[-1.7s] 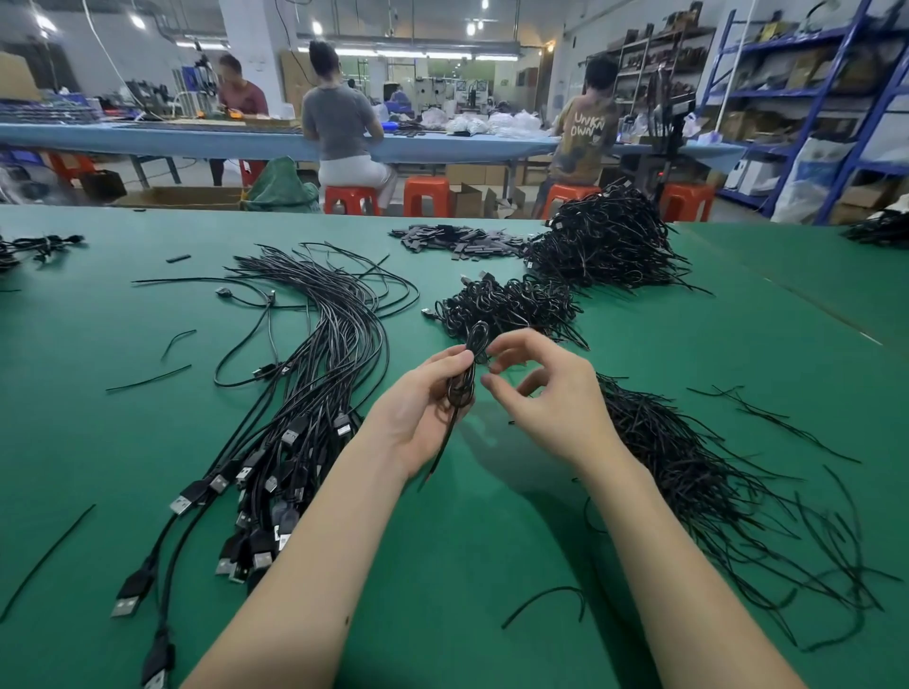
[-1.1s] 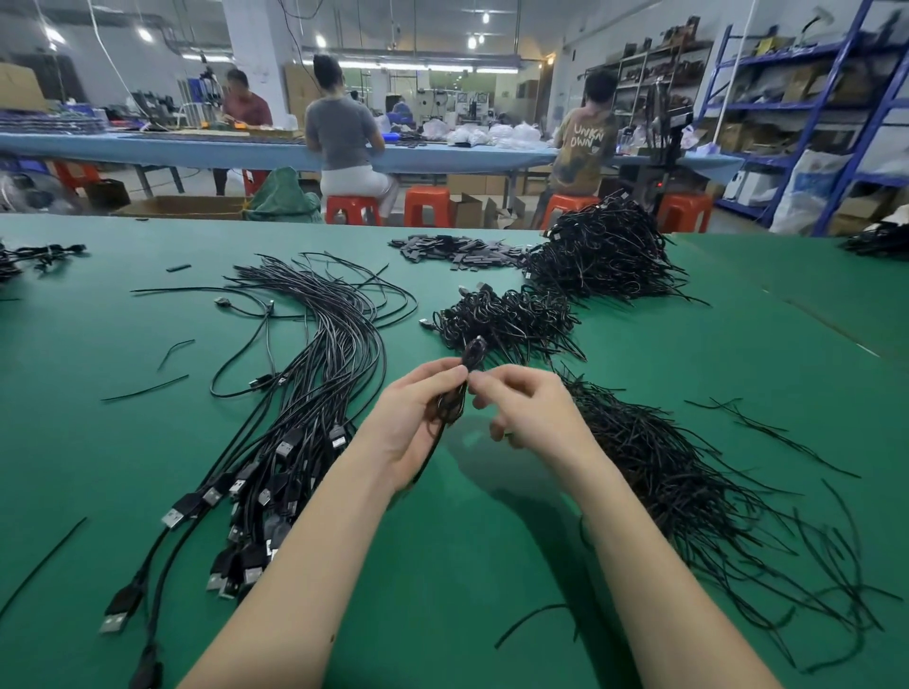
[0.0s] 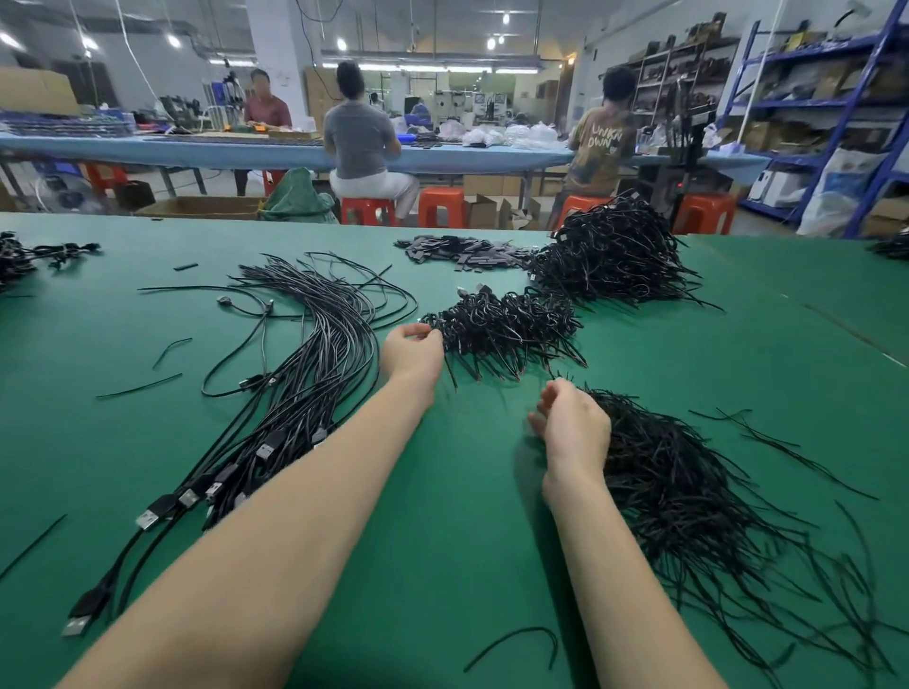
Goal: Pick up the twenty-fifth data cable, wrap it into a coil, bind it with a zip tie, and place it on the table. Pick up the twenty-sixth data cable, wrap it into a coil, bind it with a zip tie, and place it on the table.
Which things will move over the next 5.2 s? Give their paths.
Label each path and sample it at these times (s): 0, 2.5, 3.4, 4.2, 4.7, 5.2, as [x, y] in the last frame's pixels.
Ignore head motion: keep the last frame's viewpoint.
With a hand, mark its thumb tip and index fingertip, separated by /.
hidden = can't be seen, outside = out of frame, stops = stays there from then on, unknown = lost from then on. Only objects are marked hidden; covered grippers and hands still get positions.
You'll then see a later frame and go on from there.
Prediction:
black USB cable: hidden [470, 428] [462, 386] [491, 415] [524, 386] [535, 410]
left hand: [433, 332]/[429, 326] [501, 482]/[493, 456] [467, 321]/[481, 354] [393, 319]/[396, 326] [482, 354]/[496, 378] [474, 352]/[506, 364]
right hand: [552, 386]/[537, 392] [489, 332]/[463, 347] [496, 350]/[454, 365] [488, 439]/[474, 456] [542, 377]/[534, 371] [493, 372]/[478, 361]

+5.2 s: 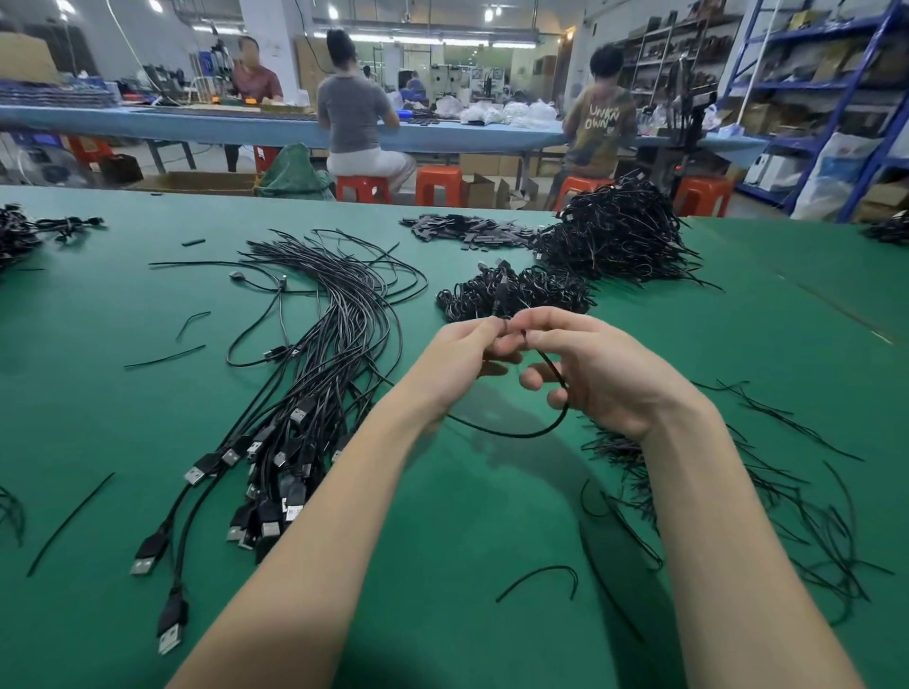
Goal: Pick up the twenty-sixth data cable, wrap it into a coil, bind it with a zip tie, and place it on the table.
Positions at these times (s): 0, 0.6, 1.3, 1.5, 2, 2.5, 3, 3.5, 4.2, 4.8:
black USB cable: [557, 375] [484, 370] [481, 360] [475, 353] [510, 336] [455, 352] [498, 365] [460, 352] [489, 352] [496, 337]
left hand: [497, 322]/[529, 333] [472, 297]/[519, 298] [484, 304]/[514, 320] [476, 300]/[501, 314] [492, 347]/[516, 375] [460, 309]/[502, 320] [489, 365]/[501, 401] [450, 312]/[474, 315] [475, 319]/[491, 342] [481, 344]/[490, 353]
right hand: [519, 339]/[506, 329] [508, 393]/[515, 414] [471, 426]/[461, 437] [480, 409]/[489, 423] [513, 339]/[523, 329] [467, 399]/[493, 421] [519, 341]/[527, 349] [486, 396]/[478, 388] [501, 345]/[500, 335] [488, 330]/[497, 326]

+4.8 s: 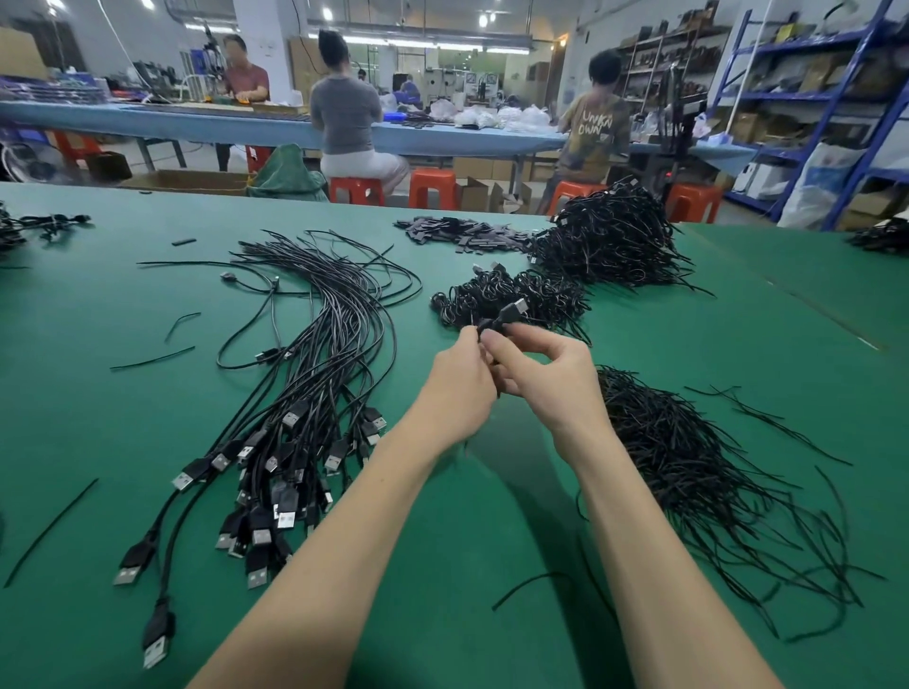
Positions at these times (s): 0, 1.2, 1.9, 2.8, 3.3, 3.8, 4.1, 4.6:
black USB cable: [491, 341] [503, 388] [503, 389] [504, 369] [497, 362] [482, 368] [484, 373] [533, 421]
black twist tie: hidden hidden [565, 390] [539, 342] [509, 363] [504, 356] [509, 362] [528, 401]
left hand: [476, 348]/[485, 357] [490, 388]/[490, 385] [492, 390]/[490, 387] [490, 372]/[491, 369] [500, 355]/[487, 364] [475, 335]/[471, 345] [490, 341]/[482, 351] [529, 419]/[511, 422]
right hand: [484, 334]/[493, 330] [596, 410]/[590, 386] [575, 396]/[563, 384] [540, 320]/[556, 310] [513, 337]/[527, 341] [507, 350]/[517, 351] [514, 359]/[524, 359] [522, 398]/[529, 375]

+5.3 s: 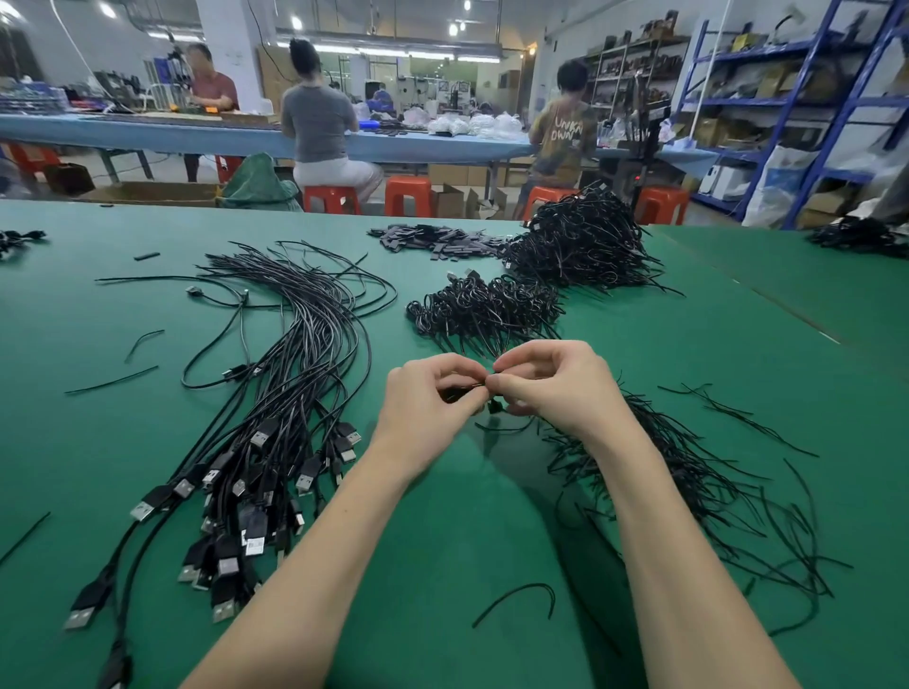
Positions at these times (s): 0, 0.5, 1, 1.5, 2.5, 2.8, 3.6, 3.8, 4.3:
black USB cable: [466, 395] [474, 396] [471, 362] [447, 376] [444, 371] [440, 379] [443, 379] [441, 381] [451, 365]
black twist tie: [486, 388] [490, 389] [484, 366] [462, 360] [464, 358] [459, 361] [461, 363] [459, 364] [454, 375]
left hand: [485, 392]/[486, 383] [487, 376]/[483, 375] [481, 356]/[470, 339] [461, 351]/[463, 349] [458, 345]/[455, 341] [454, 352]/[454, 356] [456, 353]/[454, 359] [454, 353]/[454, 361] [453, 373]/[449, 344]
right hand: [490, 380]/[495, 371] [490, 370]/[490, 371] [481, 362]/[476, 359] [462, 363]/[465, 354] [461, 361]/[463, 364] [465, 375]/[458, 360] [470, 366]/[470, 344] [468, 365]/[469, 358] [459, 377]/[454, 384]

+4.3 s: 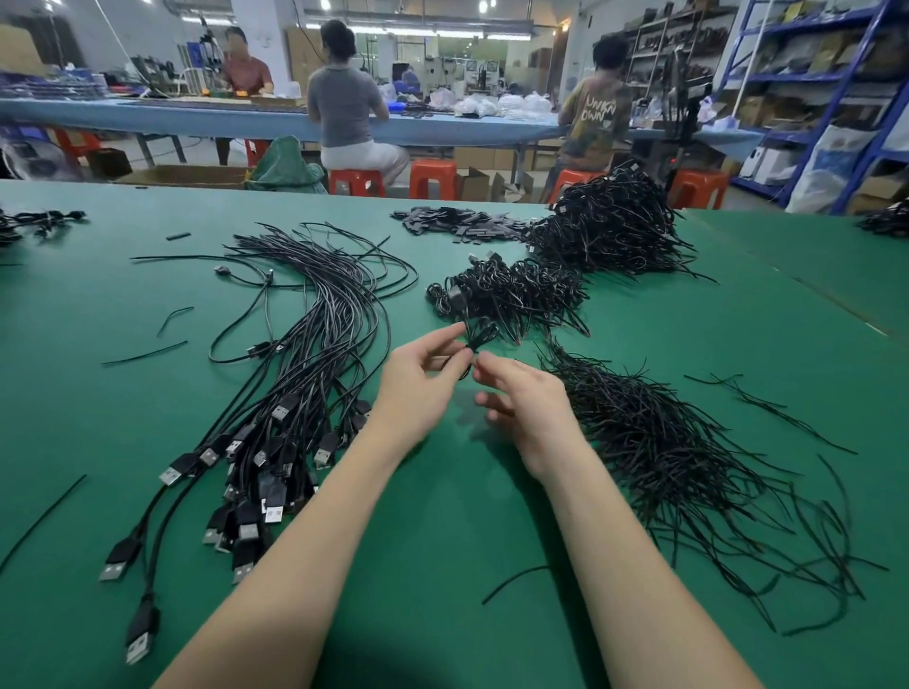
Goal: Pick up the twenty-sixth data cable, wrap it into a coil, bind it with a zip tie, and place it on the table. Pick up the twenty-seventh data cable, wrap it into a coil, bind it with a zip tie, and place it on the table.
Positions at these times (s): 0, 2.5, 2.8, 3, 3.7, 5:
black USB cable: hidden [369, 374] [433, 346] [464, 336] [478, 297] [536, 362]
right hand: [477, 359]/[472, 365] [383, 373]/[374, 368] [451, 330]/[449, 338] [506, 306]/[496, 327] [496, 300]/[440, 310] [504, 324]/[499, 322]

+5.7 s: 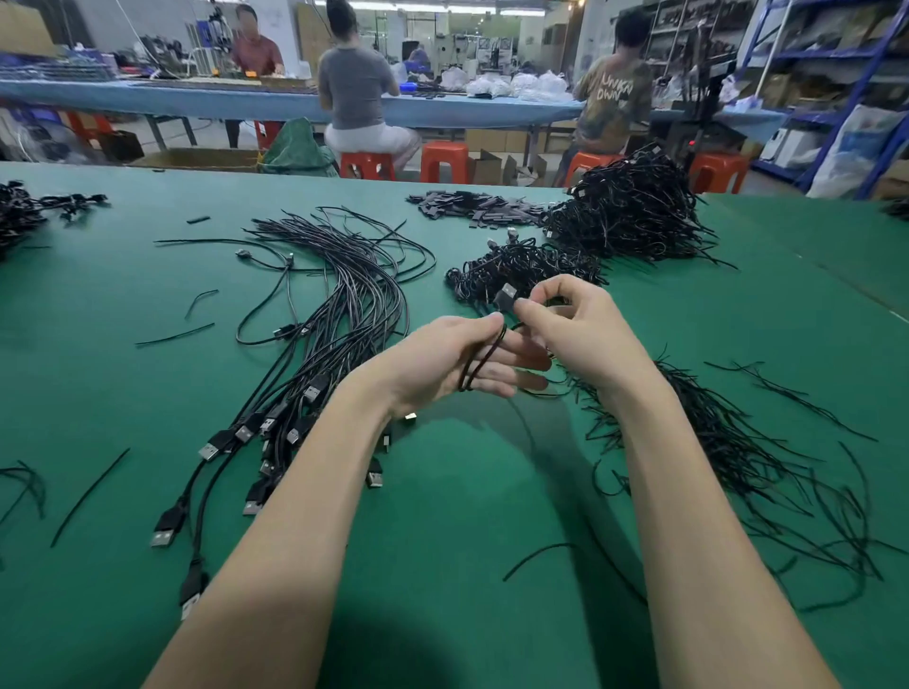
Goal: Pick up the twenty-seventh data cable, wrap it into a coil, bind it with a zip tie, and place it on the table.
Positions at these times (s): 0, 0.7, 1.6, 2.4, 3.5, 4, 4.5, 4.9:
black USB cable: [483, 355] [449, 341] [481, 344] [494, 325] [489, 346] [493, 341] [479, 342] [486, 352]
black twist tie: hidden hidden hidden hidden [547, 379] [482, 328] [495, 336] [508, 358]
left hand: [502, 318]/[537, 355] [467, 290]/[518, 306] [466, 284]/[462, 304] [493, 326]/[512, 331] [480, 339]/[480, 338] [483, 335]/[482, 339] [469, 315]/[468, 329] [490, 325]/[481, 340]
right hand: [518, 301]/[527, 307] [506, 373]/[525, 379] [490, 324]/[478, 324] [500, 313]/[503, 307] [567, 384]/[565, 381] [500, 335]/[495, 342] [504, 342]/[502, 336] [512, 371]/[530, 352]

